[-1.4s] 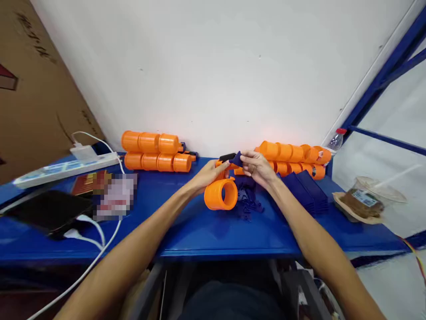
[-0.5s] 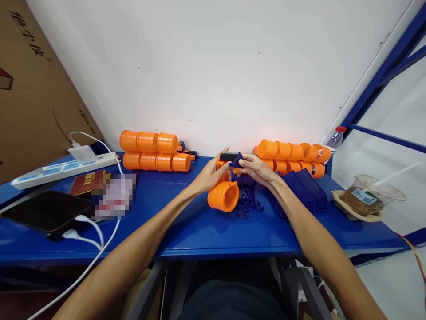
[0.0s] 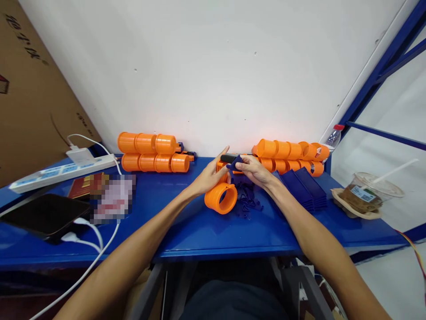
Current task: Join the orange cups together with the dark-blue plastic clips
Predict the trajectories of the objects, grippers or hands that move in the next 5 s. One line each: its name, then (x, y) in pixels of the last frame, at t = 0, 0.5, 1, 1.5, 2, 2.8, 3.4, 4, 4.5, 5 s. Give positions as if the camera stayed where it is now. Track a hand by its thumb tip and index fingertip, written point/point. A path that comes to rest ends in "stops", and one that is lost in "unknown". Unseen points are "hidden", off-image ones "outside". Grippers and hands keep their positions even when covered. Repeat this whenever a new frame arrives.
orange cup with black roller: (221, 196) (210, 176) (210, 178) (195, 165) stops
orange cup with black roller: (266, 148) (266, 148) (266, 148) (266, 148) (266, 148) (261, 144) (203, 172) (174, 157) (190, 165) (222, 191)
dark-blue plastic clip: (236, 164) (211, 147) hidden hidden hidden hidden hidden hidden hidden hidden
left hand: (233, 164)/(232, 148) (211, 150)/(209, 154) (198, 146)/(194, 143) (160, 135)/(156, 130) (164, 136)/(158, 131) (185, 141)/(181, 135) (199, 149)/(211, 152) (160, 133)/(177, 133) (184, 134)/(197, 142) (225, 156)/(228, 167)
right hand: (234, 165)/(226, 165) (227, 169)/(219, 153) (218, 190)/(210, 169) (202, 174)/(200, 157) (198, 172)/(198, 152) (262, 150)/(256, 132) (212, 176)/(205, 151) (188, 180)/(179, 180) (221, 163)/(222, 162) (226, 162)/(219, 157)

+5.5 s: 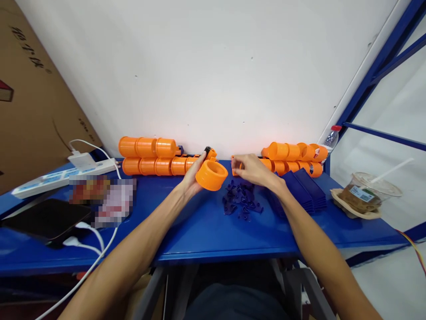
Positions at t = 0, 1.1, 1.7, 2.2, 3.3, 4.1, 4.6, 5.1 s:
orange cup with black roller: (211, 174) (213, 179) (213, 190) (216, 192) (224, 199) (218, 181) (218, 173) (211, 167)
dark-blue plastic clip: hidden (241, 156) (234, 161) (233, 163) (235, 164) (217, 150) (215, 145) hidden
left hand: (207, 154)/(217, 157) (212, 154)/(224, 160) (224, 164)/(229, 174) (227, 163)/(231, 175) (234, 163)/(232, 150) (215, 150)/(214, 153) (211, 152)/(209, 150) (180, 145)/(178, 140)
right hand: (235, 173)/(232, 172) (245, 153)/(242, 155) (236, 164)/(235, 157) (233, 165)/(230, 159) (235, 164)/(226, 166) (233, 160)/(228, 148) (227, 180)/(210, 163) (212, 176)/(214, 164)

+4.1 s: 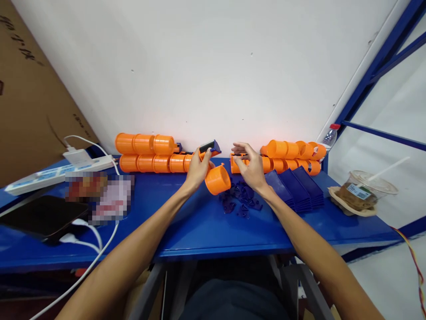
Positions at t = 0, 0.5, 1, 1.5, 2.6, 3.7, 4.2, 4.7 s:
orange cup with black roller: (217, 179) (212, 170) (206, 164) (203, 163) (207, 162) stops
orange cup with black roller: (236, 165) (236, 165) (236, 165) (236, 165) (222, 158) (202, 163) (204, 168) (206, 173)
left hand: (214, 147)/(213, 150) (210, 149)/(208, 147) (179, 142)/(176, 137) (176, 143)/(174, 136) (188, 146)/(186, 139) (195, 139)/(202, 148) unknown
right hand: (232, 157)/(227, 146) (226, 178)/(209, 160) (211, 173)/(213, 162) (207, 172)/(208, 159) (228, 165)/(219, 157) (231, 190)/(228, 191) (225, 211)/(225, 204) (235, 162)/(235, 158)

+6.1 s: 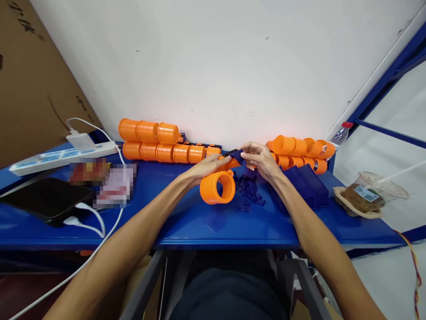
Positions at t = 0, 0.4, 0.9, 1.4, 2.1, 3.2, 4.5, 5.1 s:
orange cup with black roller: (218, 186) (221, 188) (222, 188) (226, 192) (226, 192) (221, 127) (184, 136) (184, 136)
orange cup with black roller: (254, 160) (254, 160) (254, 160) (254, 160) (254, 160) (254, 160) (254, 160) (239, 155)
dark-blue plastic clip: (237, 156) (240, 153) (241, 155) (249, 162) (246, 159) hidden hidden hidden
left hand: (237, 156)/(234, 166) (239, 155)/(241, 152) (241, 156)/(241, 145) (245, 167)/(243, 144) (244, 163)/(240, 144) (241, 173)/(236, 177) (232, 160)/(227, 165) (220, 148)/(221, 146)
right hand: (239, 154)/(240, 149) (241, 150)/(231, 157) (241, 151)/(235, 156) (252, 166)/(235, 154) (244, 160)/(233, 154) (217, 139)/(219, 118) (251, 152)/(243, 141) (243, 161)/(237, 153)

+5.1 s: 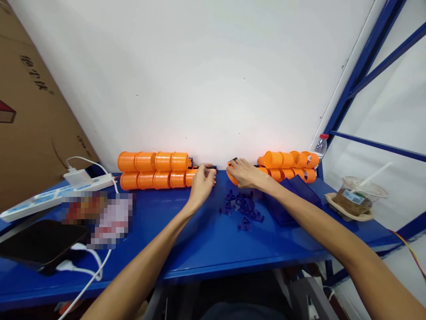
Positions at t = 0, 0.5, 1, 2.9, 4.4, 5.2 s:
orange cup with black roller: (233, 173) (210, 187) (190, 171) (222, 209) (212, 198) (219, 207)
left hand: (214, 170)/(214, 167) (203, 163)/(216, 166) (174, 152)/(190, 151) (233, 179)/(231, 183) (221, 162)/(232, 167) (227, 177)/(228, 181)
right hand: (237, 178)/(231, 171) (217, 194)/(197, 191) (246, 208)/(250, 202) (231, 179)/(228, 172) (234, 170)/(236, 169) (231, 179)/(230, 172)

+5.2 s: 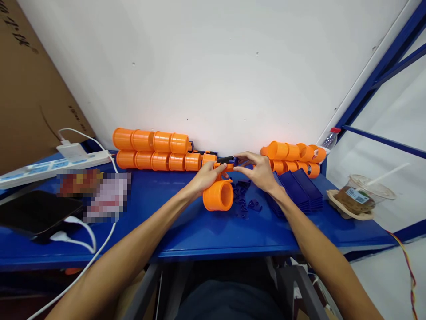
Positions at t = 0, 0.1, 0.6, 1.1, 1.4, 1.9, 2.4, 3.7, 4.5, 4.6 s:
orange cup with black roller: (218, 194) (217, 195) (224, 192) (226, 198) (231, 190) (223, 174) (235, 142) (194, 143) stops
dark-blue plastic clip: (236, 162) (235, 163) (237, 156) (241, 163) (251, 156) (224, 146) (244, 123) hidden hidden hidden
left hand: (229, 164)/(229, 169) (228, 165)/(228, 168) (232, 158)/(231, 153) (239, 165)/(236, 149) (240, 164)/(242, 152) (217, 153)/(215, 149) (226, 161)/(226, 169) (238, 184)/(233, 188) (234, 176)/(229, 181) (234, 176)/(229, 181)
right hand: (232, 167)/(232, 159) (232, 168)/(231, 159) (237, 160)/(238, 156) (241, 164)/(231, 165) (252, 152)/(238, 156) (235, 181)/(220, 156) (229, 157)/(231, 133) (192, 145)/(196, 132) (280, 157)/(271, 146) (280, 157)/(272, 147)

